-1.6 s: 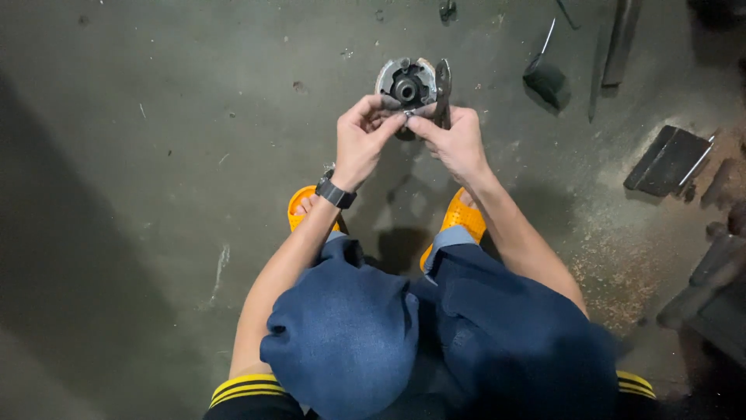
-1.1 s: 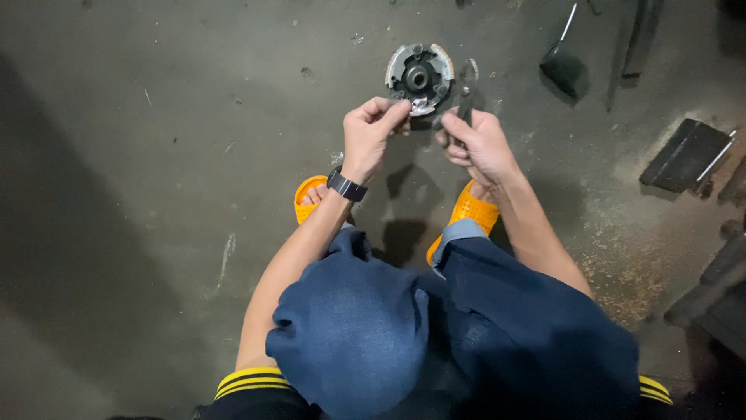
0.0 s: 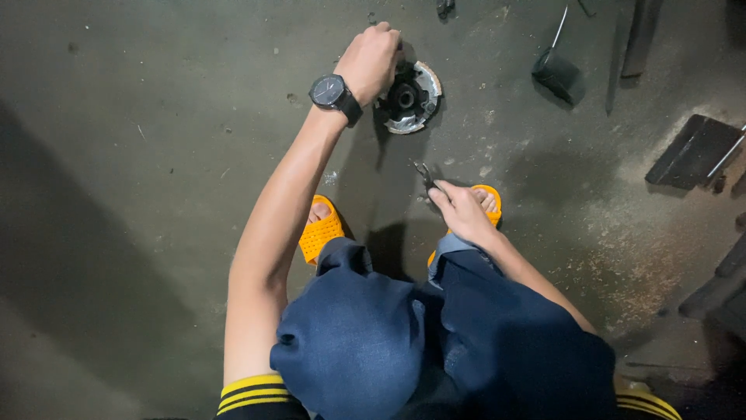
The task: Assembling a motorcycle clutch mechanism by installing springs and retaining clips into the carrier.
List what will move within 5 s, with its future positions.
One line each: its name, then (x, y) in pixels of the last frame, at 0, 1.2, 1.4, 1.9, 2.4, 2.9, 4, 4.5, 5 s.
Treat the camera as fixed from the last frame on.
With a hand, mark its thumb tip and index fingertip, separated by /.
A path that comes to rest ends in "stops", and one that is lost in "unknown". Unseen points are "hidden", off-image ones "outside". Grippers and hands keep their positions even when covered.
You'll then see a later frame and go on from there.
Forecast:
round three-shoe clutch assembly: (407, 98) (397, 91) (395, 89) (395, 87) (397, 88) (396, 88) (401, 101) stops
metal pliers: (429, 184) (424, 90) (422, 85) (417, 79) (420, 81) (423, 80) (532, 78) (435, 119) (393, 108)
small metal retaining clip: (373, 18) (373, 18) (373, 18) (373, 18) (373, 18) (373, 18) (366, 14) (381, 58) (374, 88)
left hand: (385, 52)/(388, 55) (390, 68)/(394, 57) (390, 67)/(393, 55) (390, 66)/(391, 54) (390, 66)/(392, 55) (389, 68)/(391, 53) (351, 23)/(356, 12) (387, 61)/(378, 57) (375, 90)/(372, 91)
right hand: (433, 192)/(430, 184) (423, 74)/(423, 96) (420, 68)/(422, 97) (416, 62)/(417, 95) (417, 64)/(428, 94) (422, 67)/(434, 99) (501, 77)/(506, 68) (436, 118)/(425, 133) (397, 111)/(403, 137)

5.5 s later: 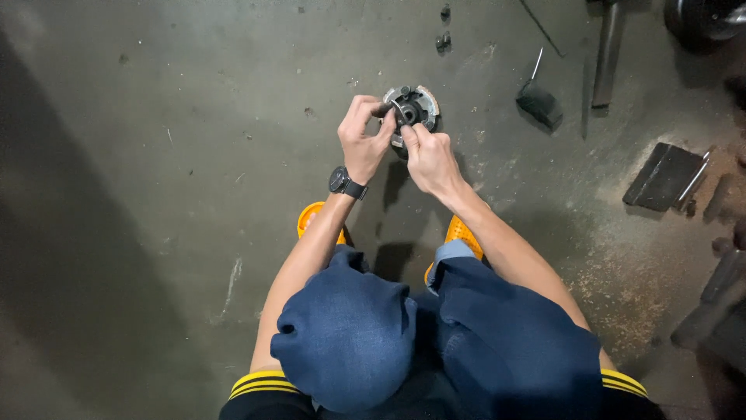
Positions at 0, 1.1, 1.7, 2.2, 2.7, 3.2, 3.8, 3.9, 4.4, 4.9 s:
metal pliers: (404, 121) (437, 122) (420, 146) (440, 155) (427, 195) (425, 187) (428, 116) (425, 114) (424, 106) (424, 103)
small metal retaining clip: (390, 106) (391, 139) (406, 150) (394, 144) hidden hidden hidden hidden hidden hidden
left hand: (392, 109)/(389, 110) (390, 144)/(392, 144) (406, 151)/(408, 147) (393, 145)/(392, 148) (404, 81)/(396, 88) (410, 85)/(401, 91) (398, 95)/(405, 85) stops
right hand: (407, 127)/(408, 148) (430, 132)/(426, 141) (411, 159)/(413, 164) (438, 158)/(432, 171) (427, 198)/(425, 213) (423, 190)/(423, 204) (426, 103)/(432, 115) (426, 100)/(429, 114) (418, 91)/(426, 117) (422, 90)/(431, 113)

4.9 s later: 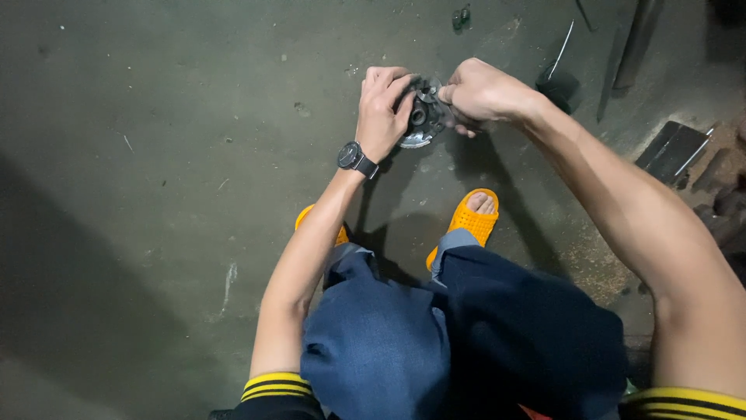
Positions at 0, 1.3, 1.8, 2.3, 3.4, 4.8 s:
metal pliers: (443, 107) (463, 58) (547, 124) (482, 167) (425, 199) (451, 161)
small black rubber damper: (457, 22) (457, 22) (457, 22) (412, 74) (412, 193) (422, 122)
left hand: (411, 87)/(417, 79) (409, 142)/(394, 88) (430, 71)/(421, 30) (412, 81)/(408, 72) (419, 201)/(422, 190) (413, 120)/(412, 120)
right hand: (439, 89)/(451, 121) (445, 84)/(442, 97) (519, 140)/(507, 151) (474, 177)/(462, 183) (417, 206)/(438, 212) (443, 167)/(432, 176)

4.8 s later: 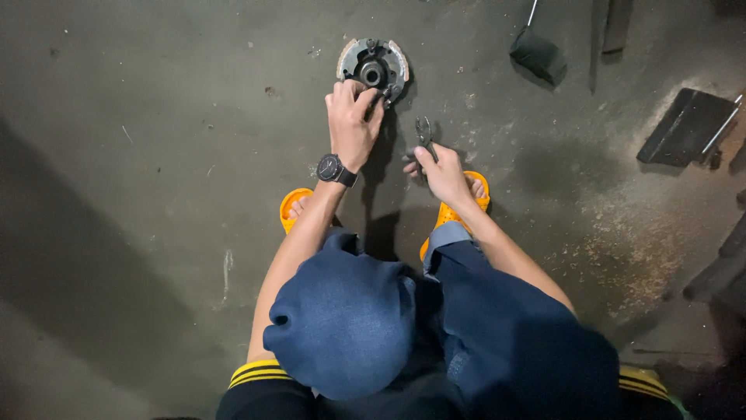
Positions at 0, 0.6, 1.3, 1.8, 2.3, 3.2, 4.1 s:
metal pliers: (427, 142) (400, 100) (463, 89) (446, 153) (391, 154) (400, 164) (411, 122)
small black rubber damper: outside outside outside outside (354, 125) (376, 153) (357, 116)
left hand: (378, 98)/(376, 98) (385, 99)/(382, 100) (384, 95)/(383, 90) (414, 14)/outside (365, 134)/(357, 115) (388, 167)/(389, 148) (352, 119)/(352, 113)
right hand: (417, 148)/(409, 159) (411, 115)/(409, 132) (450, 101)/(451, 119) (441, 158)/(435, 168) (391, 158)/(397, 172) (392, 173)/(411, 184) (394, 133)/(398, 149)

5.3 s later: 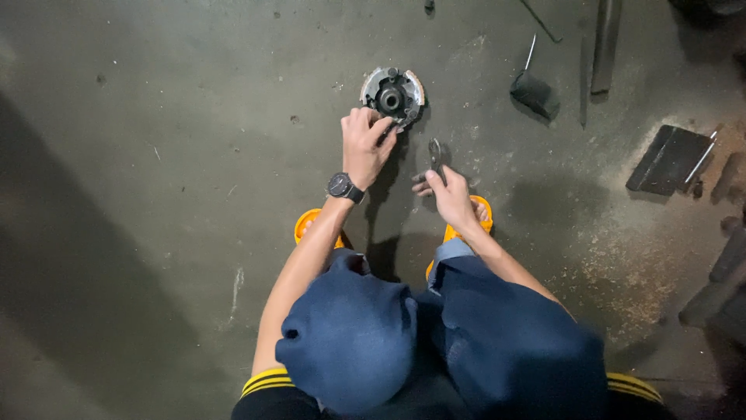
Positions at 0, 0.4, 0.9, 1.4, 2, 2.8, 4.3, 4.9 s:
metal pliers: (438, 166) (433, 161) (426, 138) (515, 140) (431, 175) (402, 172) (432, 138) (437, 154)
small black rubber damper: (429, 8) (429, 8) (429, 8) (429, 8) (399, 95) (383, 163) (366, 101) (400, 107)
left hand: (394, 126)/(391, 124) (398, 118)/(395, 119) (400, 122)/(396, 120) (403, 78)/(408, 62) (403, 104)/(396, 89) (393, 173)/(393, 159) (372, 112)/(368, 108) (400, 109)/(397, 109)
right hand: (430, 171)/(419, 176) (428, 168)/(422, 175) (427, 147)/(423, 160) (487, 127)/(483, 128) (424, 185)/(428, 177) (403, 182)/(418, 195) (421, 142)/(407, 145) (432, 161)/(419, 168)

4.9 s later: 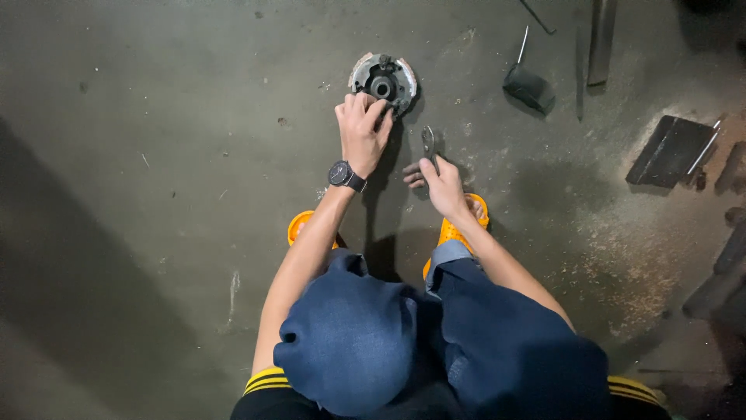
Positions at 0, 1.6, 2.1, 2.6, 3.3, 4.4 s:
round three-shoe clutch assembly: (382, 87) (392, 174) (383, 182) stops
metal pliers: (430, 152) (487, 112) stops
thin metal hook rod: (535, 14) (535, 14) (408, 131) (373, 186) (359, 201) hidden
left hand: (390, 108)/(386, 108) (389, 203)/(388, 156) (329, 189)/(317, 168) (361, 187)/(356, 164) (374, 179)/(366, 160) (376, 169)/(368, 164)
right hand: (425, 160)/(412, 167) (517, 5)/outside (426, 131)/(437, 125) (398, 171)/(414, 171) (389, 200)/(388, 199) (376, 161)/(381, 159)

